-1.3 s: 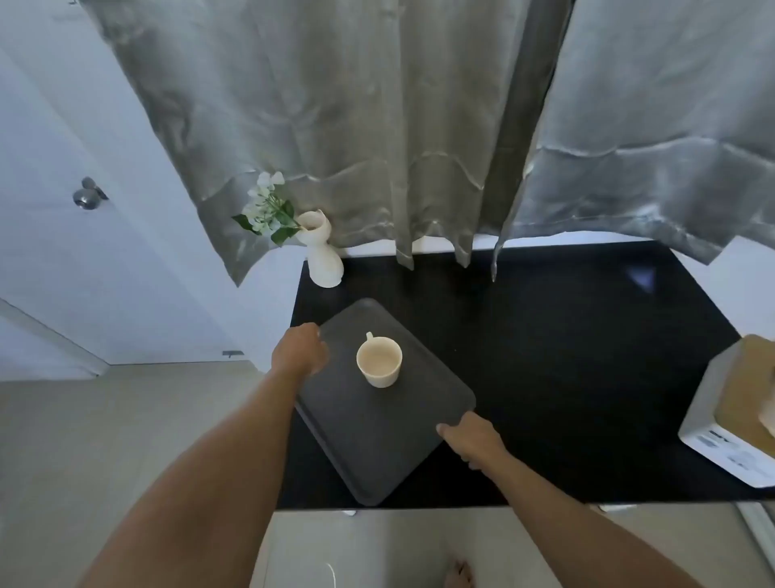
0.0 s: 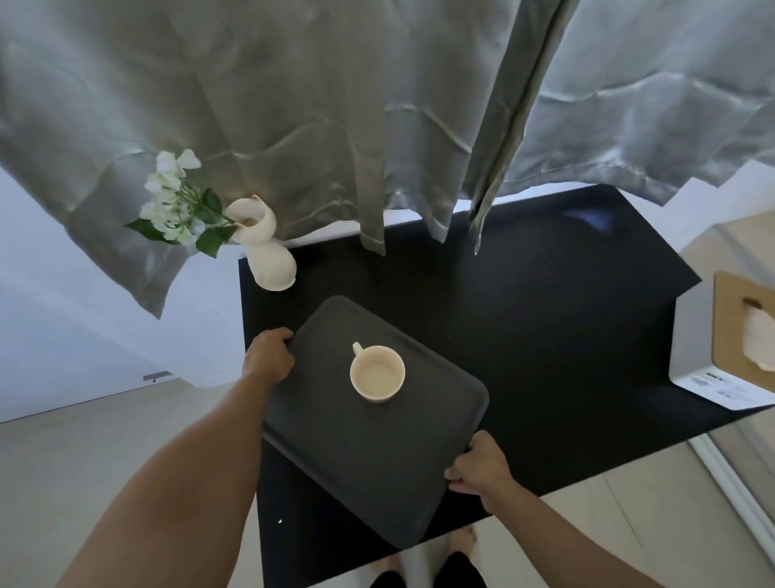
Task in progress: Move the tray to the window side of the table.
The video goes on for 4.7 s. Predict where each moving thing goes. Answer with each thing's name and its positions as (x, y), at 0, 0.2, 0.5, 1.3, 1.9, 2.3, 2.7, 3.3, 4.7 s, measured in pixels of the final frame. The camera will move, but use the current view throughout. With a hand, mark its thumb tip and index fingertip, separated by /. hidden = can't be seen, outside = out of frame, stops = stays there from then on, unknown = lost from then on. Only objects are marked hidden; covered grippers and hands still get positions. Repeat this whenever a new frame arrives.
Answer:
dark gray tray: (374, 418) (376, 416) (377, 406) (406, 375) (430, 320) (418, 292) (417, 283) (413, 275) (405, 280)
cream cup: (378, 373) (380, 372) (384, 363) (405, 333) (418, 286) (407, 262) (407, 253) (402, 247) (394, 249)
left hand: (280, 356)/(292, 335) (284, 354)/(299, 339) (281, 358)/(297, 343) (298, 378)/(308, 357) (337, 343)/(334, 329) (330, 312)/(324, 297) (334, 299)/(330, 286) (332, 289)/(326, 276) (387, 289)/(368, 279)
right hand: (450, 473)/(457, 445) (453, 469)/(461, 442) (470, 450)/(474, 418) (511, 388)/(501, 349) (518, 304)/(501, 280) (498, 280)/(486, 256) (495, 272)/(484, 248) (490, 265)/(480, 245) (503, 262)/(495, 236)

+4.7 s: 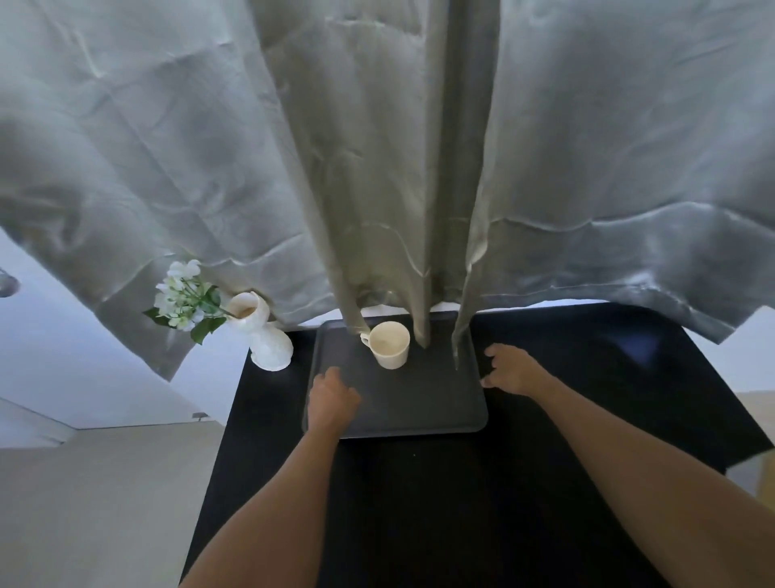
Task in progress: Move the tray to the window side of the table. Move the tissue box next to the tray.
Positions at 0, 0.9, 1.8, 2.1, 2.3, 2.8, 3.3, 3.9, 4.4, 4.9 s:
white tissue box with wooden lid: (759, 480) (759, 480) (701, 510) (695, 511) (681, 507) (611, 441) (559, 380) (535, 343) (519, 331) (516, 323)
left hand: (349, 391)/(338, 374) (580, 551)/(537, 499) outside outside outside (709, 552)/(711, 524) (560, 409)/(549, 377) (520, 337)/(514, 317) (512, 318)/(511, 301) (507, 309)/(498, 289)
right hand: (483, 383)/(486, 349) (731, 493)/(745, 459) outside outside outside outside/(773, 439) (673, 396)/(672, 366) (620, 333)/(621, 315) (596, 315)/(598, 300) (591, 307)/(592, 291)

